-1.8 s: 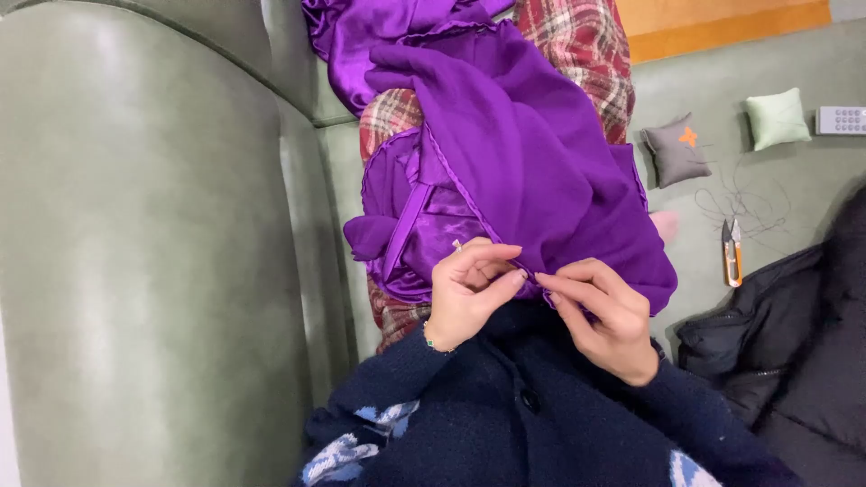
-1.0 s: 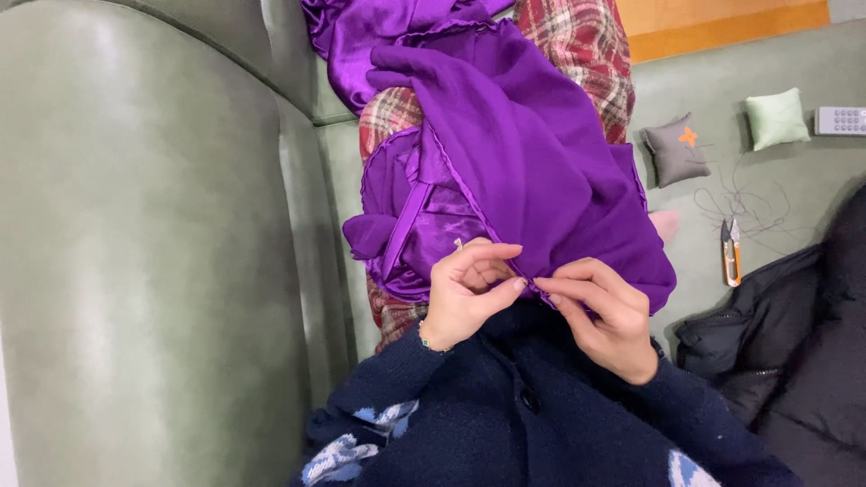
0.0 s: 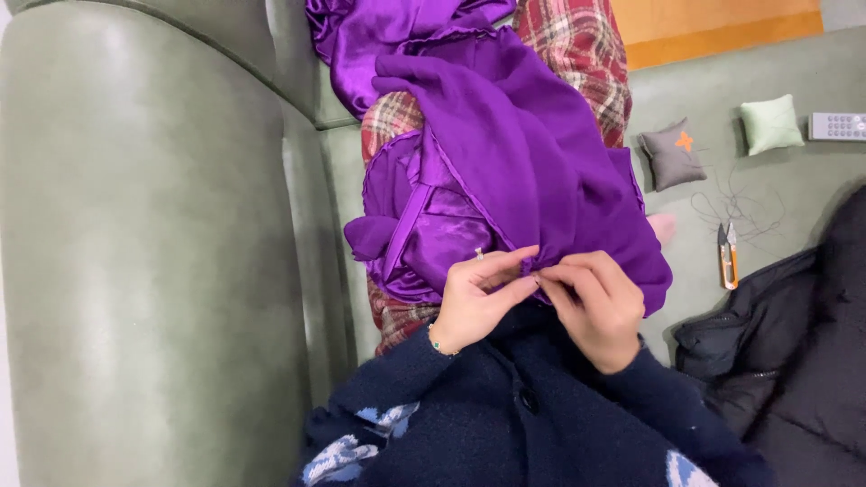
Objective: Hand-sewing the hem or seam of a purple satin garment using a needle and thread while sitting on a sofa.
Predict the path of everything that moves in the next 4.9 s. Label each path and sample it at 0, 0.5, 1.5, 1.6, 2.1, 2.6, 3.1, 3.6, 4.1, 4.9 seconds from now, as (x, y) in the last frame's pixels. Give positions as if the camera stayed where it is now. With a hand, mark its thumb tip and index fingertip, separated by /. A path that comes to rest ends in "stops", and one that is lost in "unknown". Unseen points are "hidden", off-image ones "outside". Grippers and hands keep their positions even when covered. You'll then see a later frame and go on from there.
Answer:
purple satin garment: (503, 172) (502, 170) (494, 170) (495, 169) (500, 170) (492, 166) (488, 157) (489, 152) (489, 160) (495, 155)
left hand: (536, 283)/(533, 249) (536, 279)/(543, 244) (521, 271)/(525, 279) (519, 271)/(525, 281) (526, 281)/(529, 285) (515, 256)/(521, 255) (504, 200)/(536, 217) (322, 70)/(328, 63) (538, 254)/(553, 229) (518, 268)/(509, 236)
right hand: (544, 265)/(545, 269) (543, 254)/(549, 252) unknown

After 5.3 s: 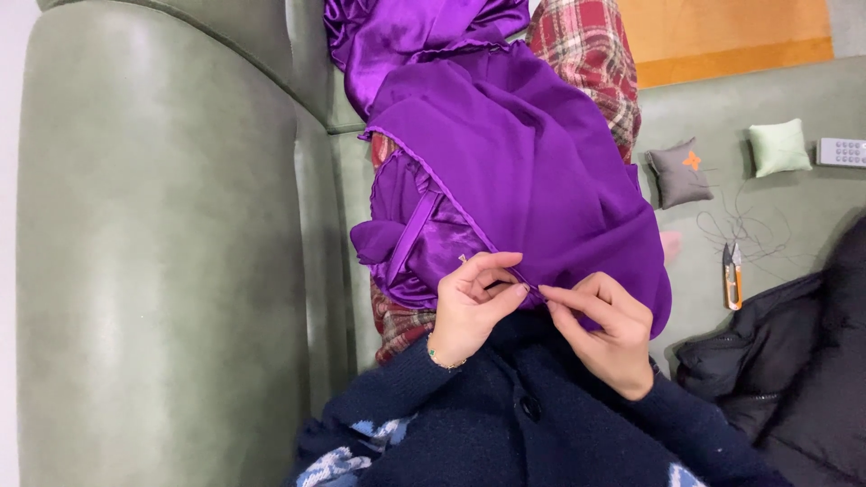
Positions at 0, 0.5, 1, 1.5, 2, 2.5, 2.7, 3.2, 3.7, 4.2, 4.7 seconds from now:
sewing needle with thread: (534, 288) (533, 291) (531, 293) (529, 294) (530, 297) (530, 299) (527, 293) (520, 292) (521, 296) stops
right hand: (551, 297)/(546, 289) (549, 298)/(544, 293) (541, 301)/(537, 295) (543, 302)/(537, 298) (538, 304)/(536, 298) (534, 301)/(536, 297) (539, 298)/(536, 296) (533, 300)/(527, 293) (538, 299)/(530, 296) (533, 302)/(530, 299) (523, 305)/(529, 301)

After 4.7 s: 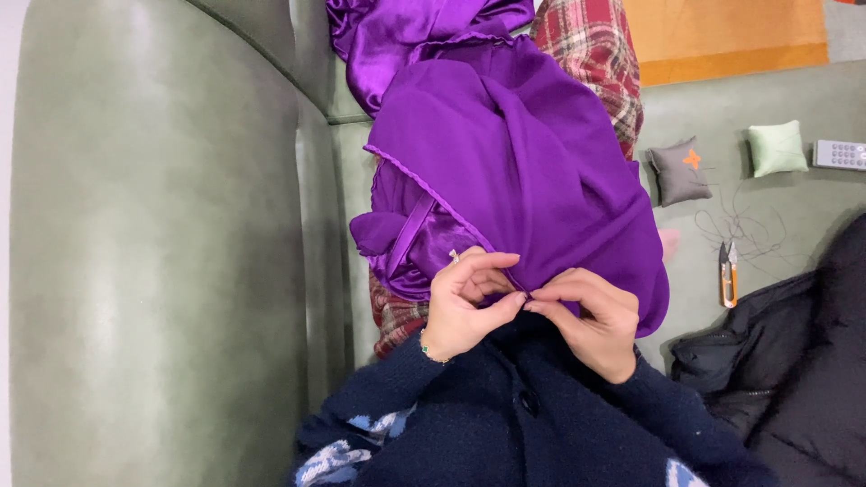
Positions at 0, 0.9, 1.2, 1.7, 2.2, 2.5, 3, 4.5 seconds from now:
sewing needle with thread: (528, 295) (520, 286) (520, 289) (521, 291) (512, 280) (511, 282) (512, 286) (591, 206)
left hand: (524, 297)/(514, 256) (511, 285)/(504, 258) (514, 289)/(505, 252) (515, 294)/(507, 252) (502, 280)/(494, 251) (503, 281)/(493, 251) (507, 287)/(498, 251) (520, 283)/(517, 254)
right hand: (527, 298)/(533, 294) (537, 292)/(526, 288) (534, 297)/(527, 293) (529, 294)/(526, 292) (534, 290)/(522, 284) (531, 292)/(519, 285) (530, 287)/(520, 285) (587, 202)/(590, 212)

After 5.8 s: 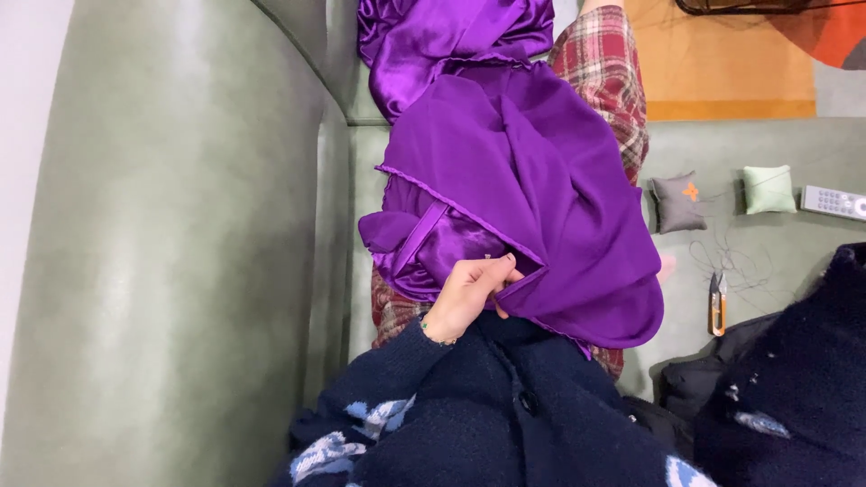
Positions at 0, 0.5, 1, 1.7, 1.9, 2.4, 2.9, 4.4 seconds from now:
left hand: (511, 256)/(527, 280) (527, 277)/(520, 280) (500, 264)/(483, 254) (502, 286)/(490, 253) (502, 287)/(491, 255) (505, 289)/(494, 262) (506, 293)/(496, 261) (497, 288)/(488, 255)

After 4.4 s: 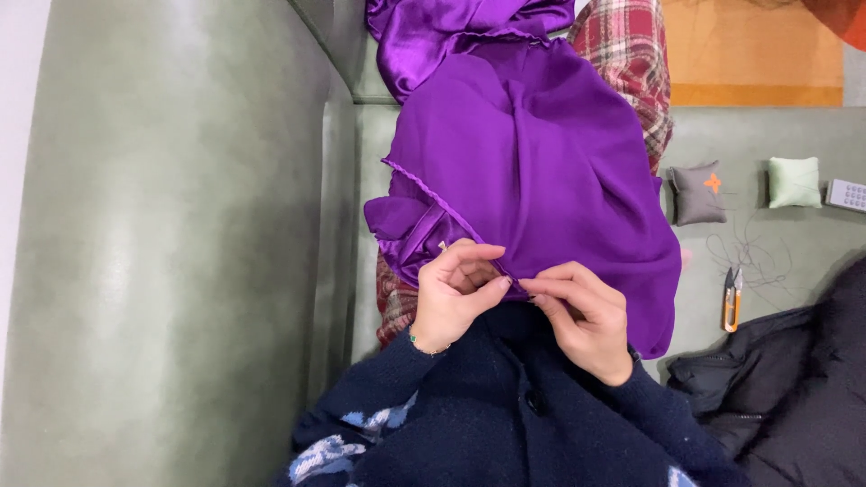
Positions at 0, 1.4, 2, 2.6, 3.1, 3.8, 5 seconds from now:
sewing needle with thread: (516, 281) (515, 283) (517, 284) (516, 281) (511, 268) (508, 275) (517, 260)
right hand: (534, 289)/(523, 283) (539, 288)/(523, 284) (540, 284)/(526, 281) (533, 282)/(523, 280) (532, 279)/(519, 268) (529, 279)/(516, 274) (526, 256)/(525, 257)

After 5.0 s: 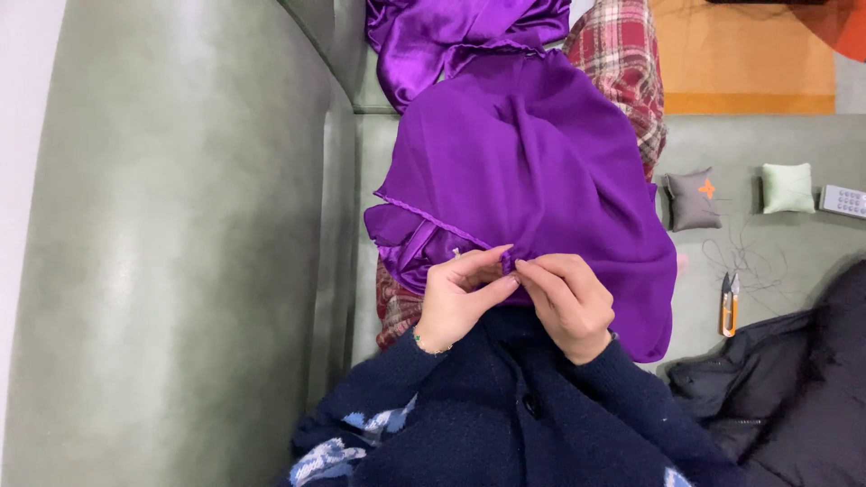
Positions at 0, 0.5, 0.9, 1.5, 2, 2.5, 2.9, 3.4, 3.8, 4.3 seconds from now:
sewing needle with thread: (513, 264) (521, 264) (608, 216) (531, 255) hidden hidden hidden hidden hidden hidden
left hand: (517, 282)/(508, 247) (517, 275)/(524, 251) (528, 276)/(531, 273) (523, 271)/(526, 263) (525, 279)/(505, 296) (524, 277)/(477, 301) (530, 285)/(493, 303) (510, 255)/(508, 263) (471, 173)/(494, 192) (425, 184)/(389, 162)
right hand: (522, 259)/(521, 261) (525, 262)/(528, 256) (621, 208)/(623, 223) (533, 255)/(533, 249) (651, 208)/(659, 216) outside outside (696, 241)/(667, 261) (628, 288)/(619, 297) (632, 286)/(635, 293)

